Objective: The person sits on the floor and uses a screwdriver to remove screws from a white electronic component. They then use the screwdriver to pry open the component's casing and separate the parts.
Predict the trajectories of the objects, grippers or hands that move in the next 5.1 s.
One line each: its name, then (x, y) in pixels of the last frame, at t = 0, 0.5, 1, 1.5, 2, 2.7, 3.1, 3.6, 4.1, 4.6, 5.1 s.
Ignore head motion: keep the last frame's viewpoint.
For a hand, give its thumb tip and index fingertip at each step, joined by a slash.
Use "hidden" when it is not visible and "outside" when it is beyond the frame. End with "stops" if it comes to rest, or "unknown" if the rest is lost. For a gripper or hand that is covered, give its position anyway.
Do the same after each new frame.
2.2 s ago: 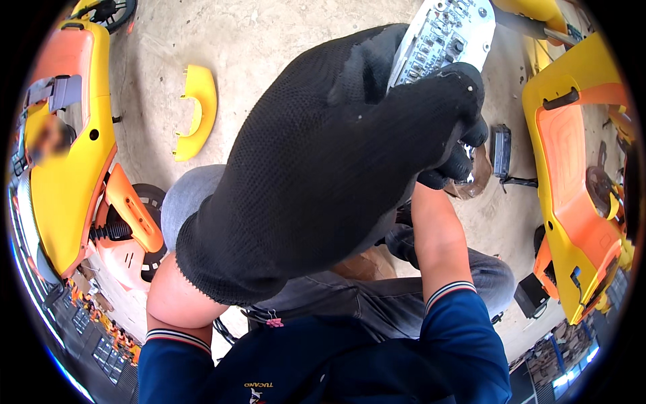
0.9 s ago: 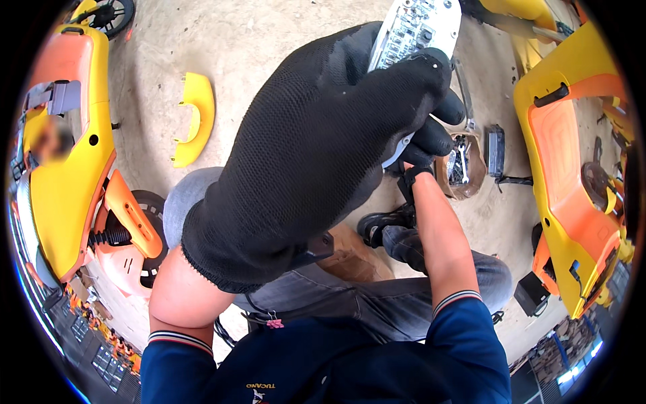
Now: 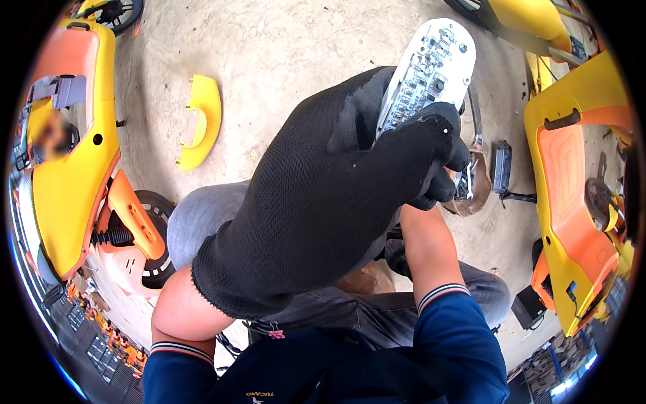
white oval circuit board: (421, 99) (427, 99) (486, 167) (481, 217) (482, 236) (484, 236) (482, 241) (475, 249) (474, 246) (473, 242) (480, 234)
yellow-handled screwdriver: hidden hidden (512, 216) (513, 280) (520, 275) (512, 270) (512, 272) (512, 276) (511, 272) (547, 287) (541, 266)
left hand: (445, 120)/(443, 114) (444, 103)/(450, 105) (501, 122)/(511, 151) (487, 244)/(497, 213) (482, 267)/(494, 228) (487, 263)/(495, 236) (488, 260)/(493, 245) (474, 271)/(493, 251) (475, 260)/(490, 248) (490, 247)/(492, 242) (497, 242)/(501, 230)
right hand: (389, 140)/(393, 140) (381, 151)/(383, 146) (491, 202)/(488, 194) (498, 267)/(498, 243) (503, 259)/(511, 237) (490, 252)/(504, 243) (488, 259)/(501, 247) (491, 266)/(500, 251) (486, 263)/(502, 244) (558, 270)/(563, 243) (543, 274)/(530, 248)

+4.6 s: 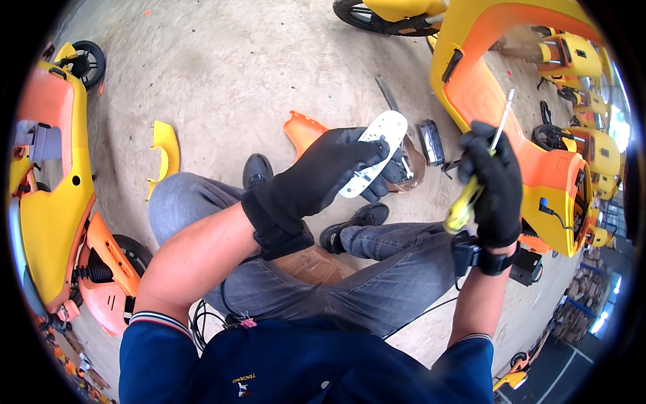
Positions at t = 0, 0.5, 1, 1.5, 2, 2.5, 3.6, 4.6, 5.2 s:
white oval circuit board: (373, 153) (370, 139) (366, 128) (370, 128) (371, 130) (371, 134) (364, 126) (373, 133) (377, 133)
yellow-handled screwdriver: (480, 172) (468, 163) (477, 182) (458, 194) (455, 196) (446, 202) (426, 222) (436, 210) (424, 214)
left hand: (384, 144)/(396, 153) (381, 132)/(395, 136) (375, 120)/(391, 128) (378, 138)/(388, 135) (380, 142)/(391, 135) (382, 150)/(392, 139) (374, 144)/(378, 128) (373, 158)/(380, 129) (373, 158)/(381, 125)
right hand: (477, 148)/(471, 130) (471, 165)/(450, 157) (479, 229)/(489, 198) (485, 232)/(491, 211) (481, 235)/(488, 213) (467, 240)/(472, 214) (421, 286)/(442, 276) (448, 257)/(469, 238) (433, 262)/(443, 245)

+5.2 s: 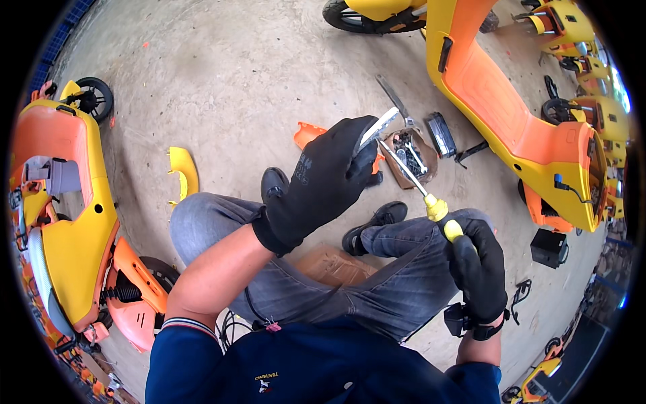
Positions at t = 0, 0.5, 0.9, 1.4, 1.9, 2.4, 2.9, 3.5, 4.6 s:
white oval circuit board: (373, 132) (377, 134) (378, 135) (383, 137) (381, 136) (380, 136) (385, 140) (381, 133) (380, 133)
left hand: (373, 157)/(376, 124) (375, 159)/(379, 125) (373, 160)/(377, 127) (371, 170)/(379, 129) (372, 161)/(377, 128) (373, 157)/(378, 129) (374, 167)/(382, 129) (374, 155)/(378, 127) (373, 156)/(379, 124)
right hand: (447, 253)/(456, 234) (446, 248)/(448, 232) (445, 240)/(455, 224) (442, 237)/(450, 220) (434, 241)/(451, 221) (434, 243)/(446, 222) (443, 240)/(441, 230) (436, 240)/(450, 217) (437, 235)/(448, 216)

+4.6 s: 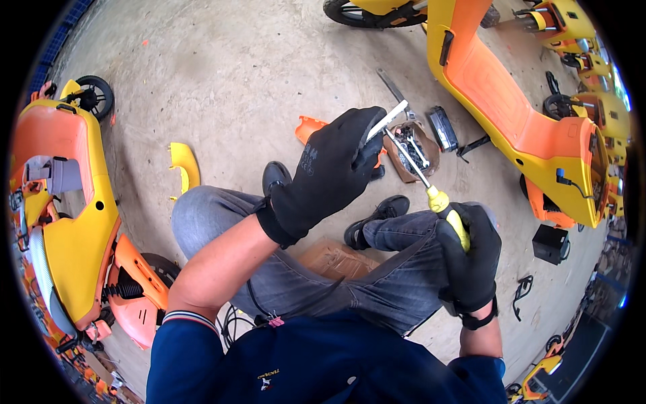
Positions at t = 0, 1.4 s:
white oval circuit board: (382, 124) (366, 131)
yellow-handled screwdriver: (435, 197) (457, 172)
left hand: (375, 147)/(380, 115) (348, 104)/(390, 120)
right hand: (440, 227)/(451, 208) (458, 185)/(439, 171)

